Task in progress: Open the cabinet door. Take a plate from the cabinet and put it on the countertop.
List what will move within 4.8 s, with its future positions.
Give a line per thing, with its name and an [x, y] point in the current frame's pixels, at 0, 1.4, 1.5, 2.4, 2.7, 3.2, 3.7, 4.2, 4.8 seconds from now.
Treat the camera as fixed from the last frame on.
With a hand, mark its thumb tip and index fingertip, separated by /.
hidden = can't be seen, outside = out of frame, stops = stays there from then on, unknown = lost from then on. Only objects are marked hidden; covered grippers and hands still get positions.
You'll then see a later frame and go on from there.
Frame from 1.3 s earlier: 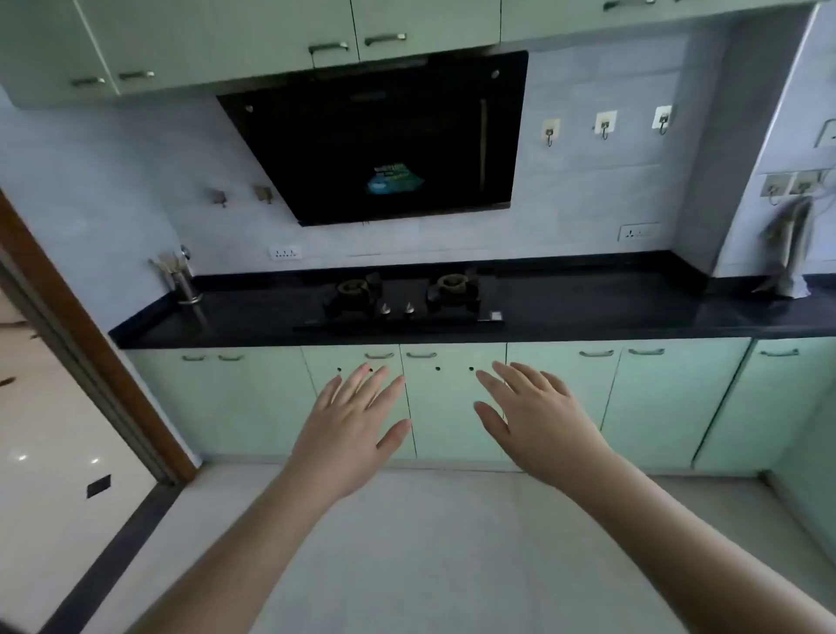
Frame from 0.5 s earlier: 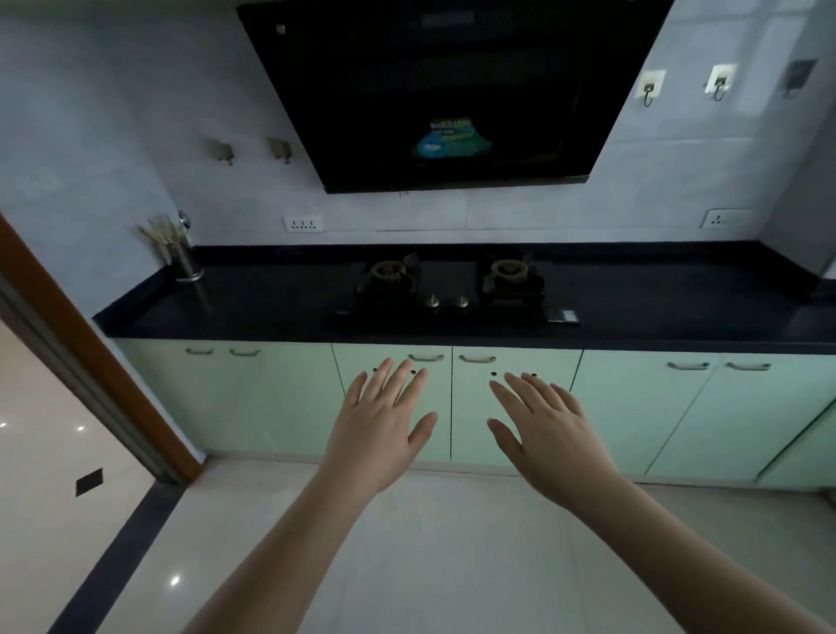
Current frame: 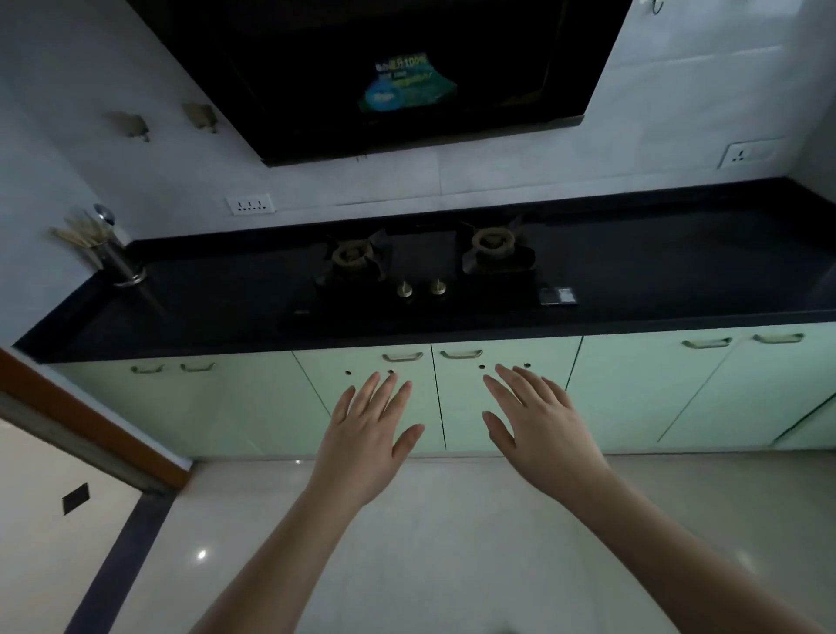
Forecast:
light green cabinet door: [375, 401] [375, 401] [380, 398] [358, 414] [345, 422] [335, 427] [336, 433] [319, 447] [291, 441]
light green cabinet door: [503, 397] [503, 397] [512, 392] [524, 403] [535, 413] [550, 431] [592, 428] [582, 432] [582, 432]
left hand: [419, 420]/[406, 378] [409, 368]/[407, 351] [415, 366]/[411, 349] [396, 417]/[390, 418] [371, 434]/[361, 453] [357, 455]/[356, 450] [352, 472]/[347, 460] [300, 496]/[300, 473] [232, 502]/[236, 482]
right hand: [488, 412]/[492, 384] [440, 362]/[446, 347] [442, 361]/[447, 345] [444, 400]/[465, 397] [463, 420]/[496, 425] [520, 473]/[523, 464] [553, 469]/[571, 457] [454, 452]/[469, 434] [377, 463]/[393, 437]

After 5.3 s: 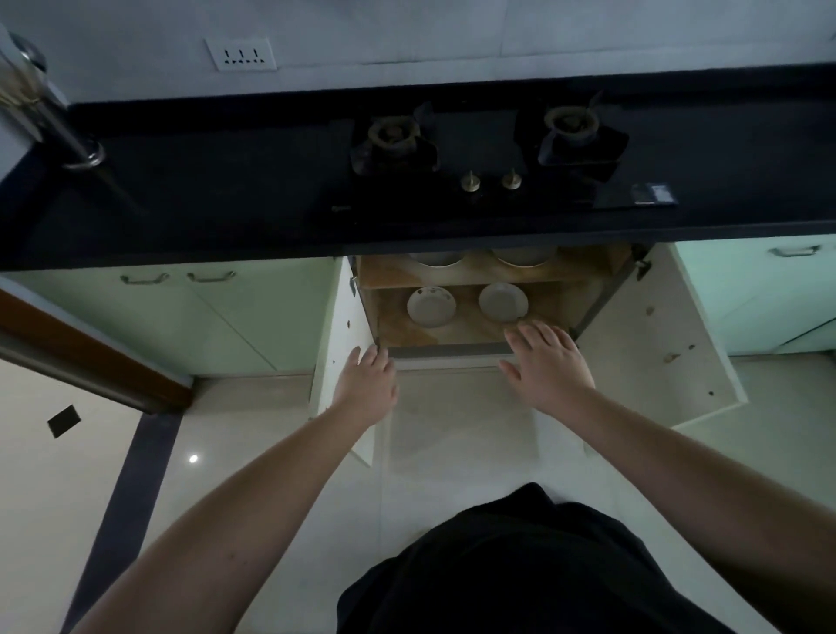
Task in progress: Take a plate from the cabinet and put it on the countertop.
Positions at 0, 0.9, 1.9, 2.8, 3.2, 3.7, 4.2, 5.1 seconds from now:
white plate with colorful cartoon print: [435, 259] [435, 259] [435, 259] [437, 250] [437, 256] [440, 256] [446, 289] [441, 328]
left hand: [395, 381]/[387, 354] [451, 288]/[437, 268] [434, 290]/[428, 273] [417, 254]/[415, 251] [416, 261]/[412, 257] [414, 268]/[407, 260] [418, 309]/[416, 296] [379, 365]/[382, 324]
right hand: [500, 358]/[509, 326] [474, 295]/[478, 273] [454, 295]/[458, 280] [470, 255]/[471, 250] [472, 254]/[467, 252] [470, 262]/[472, 254] [482, 299]/[478, 287] [513, 338]/[508, 316]

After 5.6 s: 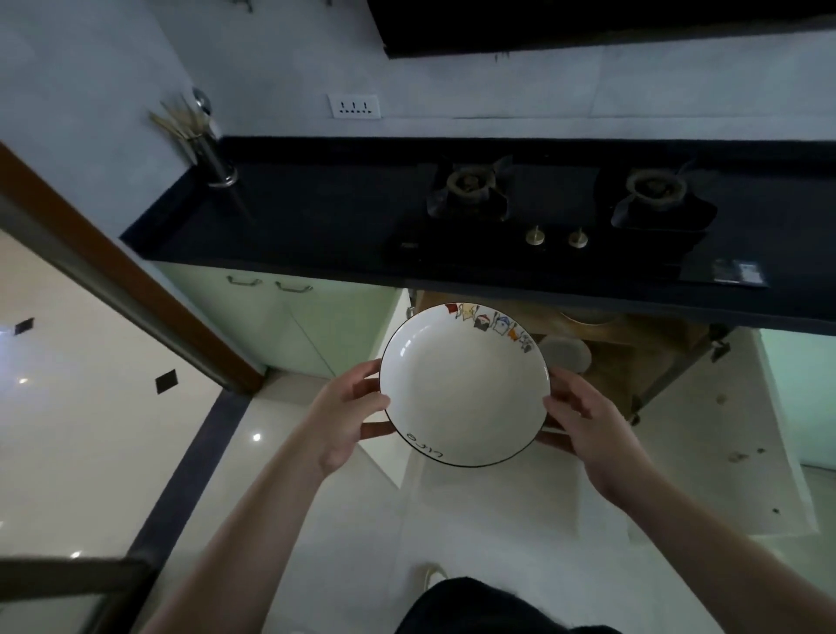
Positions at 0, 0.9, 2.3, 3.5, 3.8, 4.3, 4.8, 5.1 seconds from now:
white plate with colorful cartoon print: [464, 384] [209, 369] [137, 255] [223, 204] stops
left hand: [387, 405]/[400, 366] [149, 417]/[147, 372] [90, 270]/[96, 251] [191, 213]/[201, 202] [191, 213]/[200, 201] stops
right hand: [542, 397]/[536, 370] [283, 370]/[264, 336] [182, 254]/[183, 239] [245, 204]/[255, 196] stops

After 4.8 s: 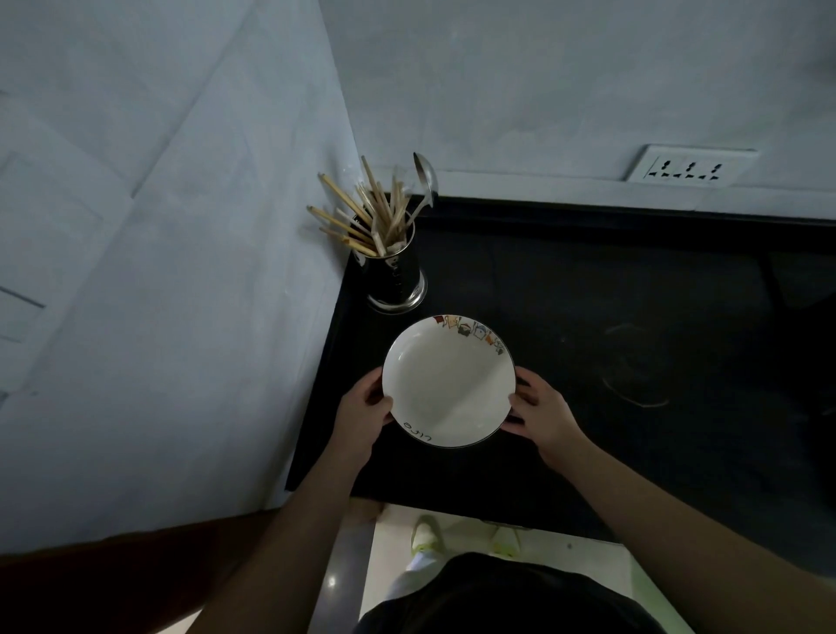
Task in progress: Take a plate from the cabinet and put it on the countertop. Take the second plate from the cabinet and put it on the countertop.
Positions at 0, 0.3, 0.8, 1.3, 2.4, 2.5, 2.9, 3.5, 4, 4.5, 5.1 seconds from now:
left hand: [396, 399]/[394, 364] [395, 401]/[397, 366] [368, 386]/[373, 384] [341, 381]/[376, 390] [467, 453]/[468, 393] [493, 465]/[495, 400] outside/[812, 560] outside unknown
right hand: [507, 395]/[513, 367] [504, 399]/[509, 370] [509, 399]/[516, 377] [504, 448]/[507, 384] [533, 470]/[549, 423] [559, 484]/[574, 434] outside outside unknown

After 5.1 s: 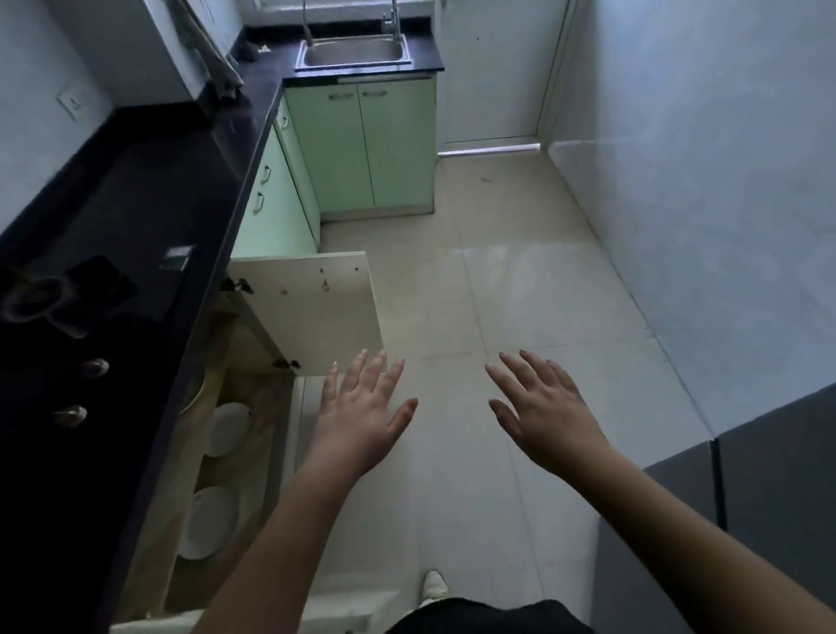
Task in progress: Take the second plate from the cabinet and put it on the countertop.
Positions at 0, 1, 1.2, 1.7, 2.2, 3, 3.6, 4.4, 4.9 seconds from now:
left hand: [410, 394]/[398, 351] [379, 301]/[346, 286] [330, 320]/[295, 315] [248, 335]/[208, 345] [223, 314]/[192, 331] [229, 390]/[200, 400] [234, 407]/[204, 410] [167, 408]/[143, 411] [136, 421]/[142, 423]
right hand: [492, 398]/[490, 361] [421, 269]/[403, 256] [364, 277]/[341, 266] [274, 303]/[252, 300] [239, 296]/[210, 294] [245, 377]/[225, 377] [236, 393]/[218, 391] [198, 366]/[181, 361] [186, 352]/[183, 353]

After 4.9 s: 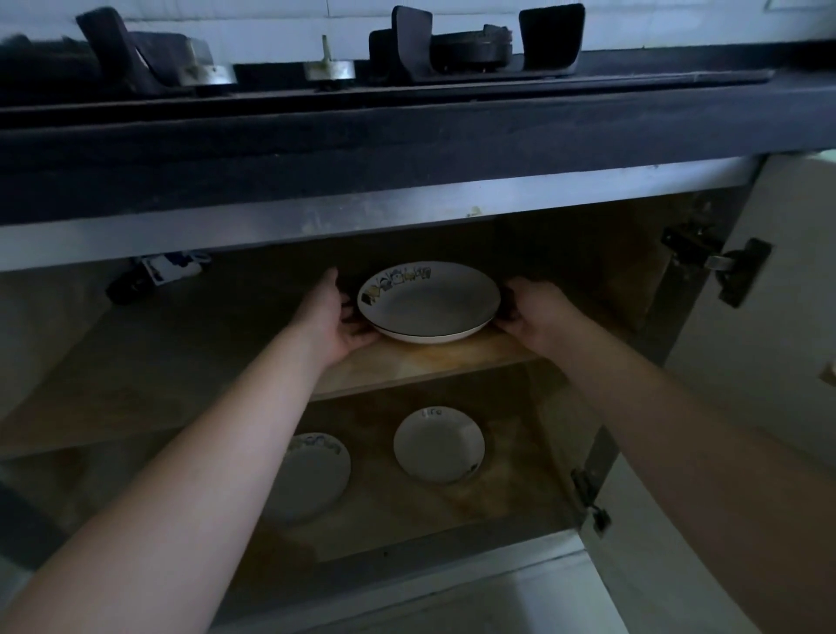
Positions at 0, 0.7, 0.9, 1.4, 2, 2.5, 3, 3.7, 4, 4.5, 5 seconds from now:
white plate with yellow-blue cartoon print: [428, 301] [422, 313] [414, 309] [403, 340] hidden hidden hidden hidden hidden hidden hidden
left hand: [340, 269]/[357, 293] [336, 301]/[347, 304] [328, 309]/[340, 308] [293, 371]/[291, 360] unknown
right hand: [501, 286]/[495, 281] [493, 312]/[491, 293] [486, 318]/[485, 295] [502, 344]/[498, 329] unknown

